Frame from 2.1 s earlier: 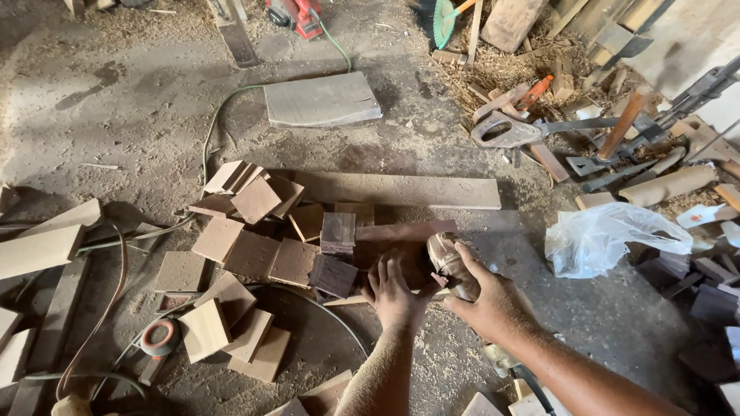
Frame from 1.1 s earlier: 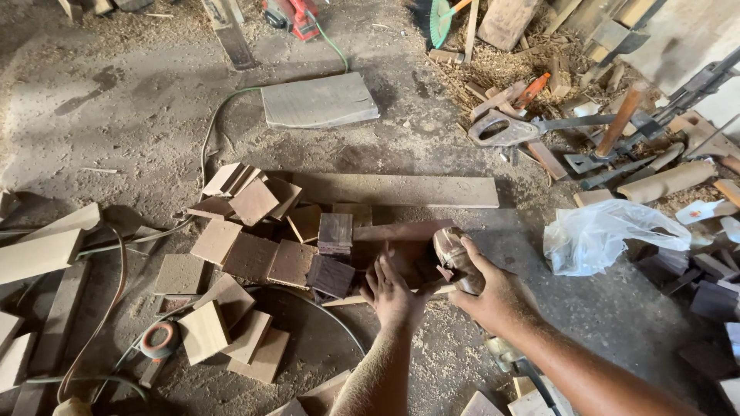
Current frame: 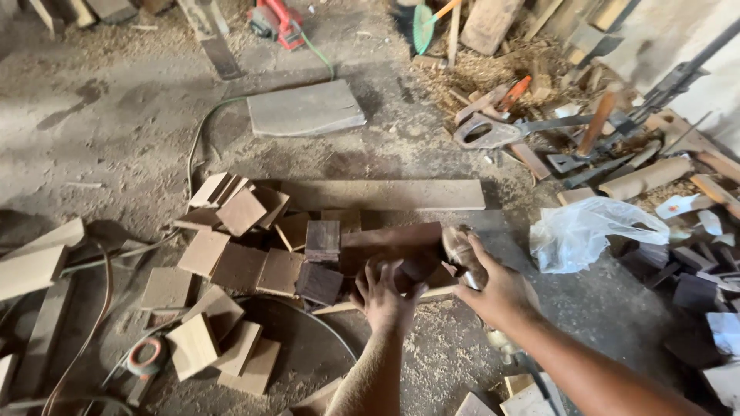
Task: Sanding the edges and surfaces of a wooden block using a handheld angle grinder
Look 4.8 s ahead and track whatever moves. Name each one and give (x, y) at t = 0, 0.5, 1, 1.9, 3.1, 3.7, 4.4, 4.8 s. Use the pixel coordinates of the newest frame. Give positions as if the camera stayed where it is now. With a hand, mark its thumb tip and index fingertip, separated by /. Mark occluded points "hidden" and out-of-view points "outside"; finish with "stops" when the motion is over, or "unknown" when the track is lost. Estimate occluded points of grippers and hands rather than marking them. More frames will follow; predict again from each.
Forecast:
angle grinder: (472, 269) (512, 283) (519, 290) (545, 296) (547, 301) (555, 304) (538, 301) (485, 281)
small dark wooden block: (414, 267) (408, 271) (418, 266) (423, 264) (424, 265) (438, 266) (413, 264) (418, 263)
left hand: (424, 288)/(398, 264) (422, 268)/(411, 277) (454, 286)/(420, 263) (440, 304)/(439, 268) (436, 288)/(439, 269) (434, 253)/(432, 256) (422, 275)/(395, 255) (433, 305)/(417, 271)
right hand: (449, 289)/(465, 237) (482, 300)/(505, 248) (499, 306)/(526, 248) (510, 308)/(538, 255) (512, 311)/(539, 258) (515, 308)/(549, 256) (500, 312)/(530, 259) (466, 296)/(497, 237)

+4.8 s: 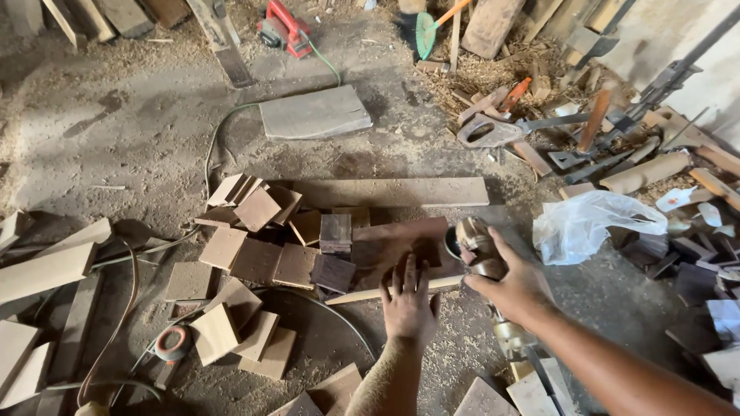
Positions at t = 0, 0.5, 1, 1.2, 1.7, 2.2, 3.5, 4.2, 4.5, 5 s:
angle grinder: (487, 266) (459, 260) (452, 259) (448, 260) (446, 257) (455, 260) (456, 267) (438, 258) (452, 261) (464, 273)
left hand: (438, 294)/(422, 261) (440, 300)/(419, 261) (441, 303)/(418, 267) (444, 305)/(419, 268) (443, 305)/(417, 268) (442, 308)/(417, 267) (443, 308)/(414, 266) (446, 311)/(417, 270) (444, 311)/(416, 269) (437, 313)/(414, 269)
right hand: (469, 280)/(497, 225) (450, 282)/(461, 226) (442, 280)/(457, 226) (435, 279)/(453, 226) (435, 275)/(452, 223) (443, 280)/(460, 225) (446, 288)/(459, 233) (429, 276)/(442, 223) (442, 281)/(458, 227) (452, 294)/(468, 237)

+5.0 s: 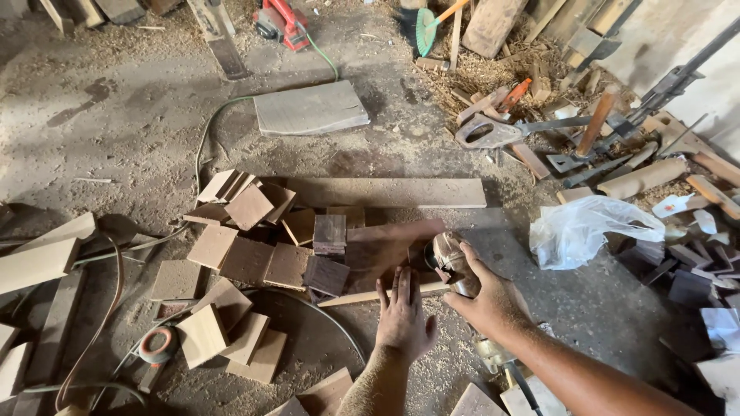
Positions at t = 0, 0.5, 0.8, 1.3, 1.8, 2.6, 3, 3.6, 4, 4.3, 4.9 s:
angle grinder: (462, 278) (451, 267) (437, 265) (489, 287) (561, 301) (576, 307) (571, 308) (561, 301) (561, 303) (565, 306) (555, 301)
small dark wooden block: (417, 262) (415, 263) (410, 264) (427, 260) (427, 257) (430, 254) (426, 260) stops
left hand: (432, 316)/(410, 272) (432, 317)/(412, 273) (432, 316)/(414, 274) (428, 316)/(414, 272) (418, 288)/(437, 256) (427, 275)/(438, 257) (442, 301)/(436, 261) (452, 304)/(432, 257) (441, 277)/(434, 250) (433, 281)/(438, 258) (435, 278)/(442, 260)
right hand: (450, 300)/(467, 241) (439, 283)/(459, 229) (426, 283)/(442, 226) (474, 299)/(498, 243) (538, 318)/(574, 262) (556, 328)/(581, 272) (551, 327)/(577, 270) (542, 320)/(570, 263) (541, 322)/(569, 265) (543, 325)/(568, 270) (522, 314)/(548, 264)

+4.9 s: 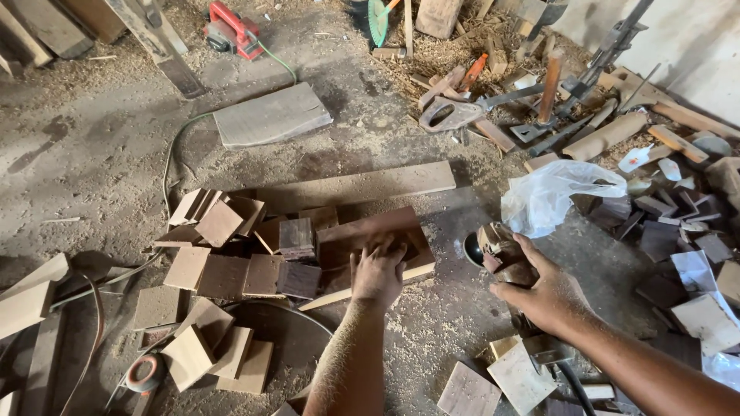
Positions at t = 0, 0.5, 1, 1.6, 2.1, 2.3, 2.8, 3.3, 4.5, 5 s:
angle grinder: (513, 270) (511, 271) (473, 264) (426, 252) (417, 256) (419, 255) (415, 252) (469, 231) (517, 270) (502, 277)
left hand: (402, 265)/(407, 246) (401, 246)/(395, 246) (403, 257)/(402, 244) (403, 263)/(380, 249) (399, 260)/(380, 247) stops
right hand: (483, 287)/(504, 235) (481, 285)/(501, 234) (442, 284)/(462, 227) (408, 278)/(416, 223) (405, 282)/(408, 225) (404, 280)/(408, 225) (400, 277)/(406, 223) (440, 243)/(463, 192) (498, 281)/(512, 215) (484, 287)/(499, 225)

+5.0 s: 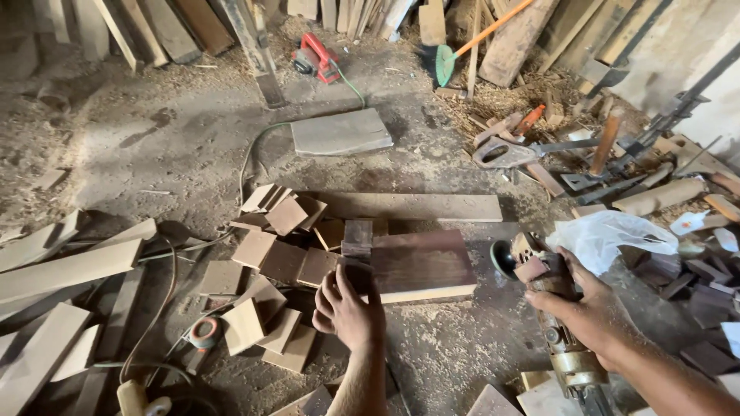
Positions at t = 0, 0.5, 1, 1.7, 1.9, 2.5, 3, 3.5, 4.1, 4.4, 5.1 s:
angle grinder: (552, 296) (528, 297) (503, 275) (468, 270) (475, 269) (470, 267) (474, 265) (481, 260) (518, 275) (488, 271) (468, 268)
small dark wooden block: (357, 277) (421, 283) (434, 265) (427, 271) (428, 271) (430, 271) (432, 270) (436, 266) (436, 264) (437, 269) (431, 270)
left hand: (372, 277)/(344, 267) (434, 296)/(410, 272) (437, 273)/(437, 266) (440, 268)/(434, 270) (439, 270)/(432, 267) (441, 270)/(432, 269) (440, 270)/(432, 267) (440, 272)/(433, 268) (443, 278)/(433, 264) (443, 274)/(435, 270) (441, 271)/(432, 268)
right hand: (534, 301)/(552, 249) (510, 302)/(525, 251) (485, 294)/(513, 238) (456, 295)/(466, 237) (464, 292)/(472, 234) (461, 290)/(467, 233) (462, 287)/(472, 228) (468, 279)/(479, 223) (499, 291)/(523, 234) (471, 291)/(487, 234) (459, 292)/(464, 234)

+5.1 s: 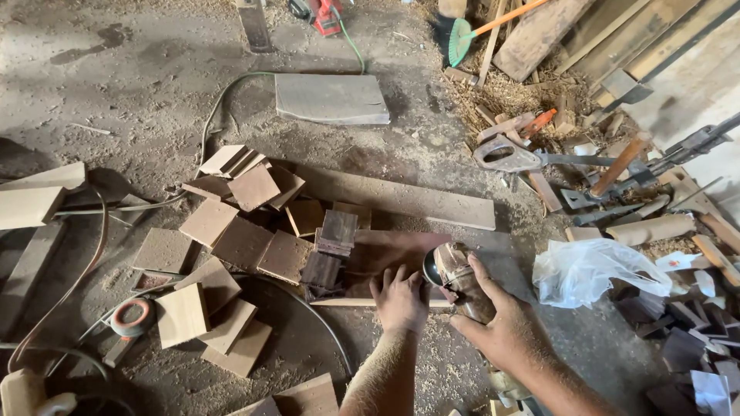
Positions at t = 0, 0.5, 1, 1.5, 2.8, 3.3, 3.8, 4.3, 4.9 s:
angle grinder: (472, 297) (506, 294) (516, 306) (489, 294) (474, 287) (517, 298) (492, 294) (474, 294) (507, 288)
small dark wooden block: (420, 281) (433, 275) (424, 273) (422, 279) (422, 278) (427, 268) (423, 277) stops
right hand: (457, 323)/(473, 255) (485, 309)/(518, 248) (495, 325)/(526, 261) (471, 315)/(496, 253) (458, 305)/(480, 241) (496, 313)/(531, 254) (473, 314)/(500, 251) (459, 316)/(477, 250) (488, 299)/(519, 243)

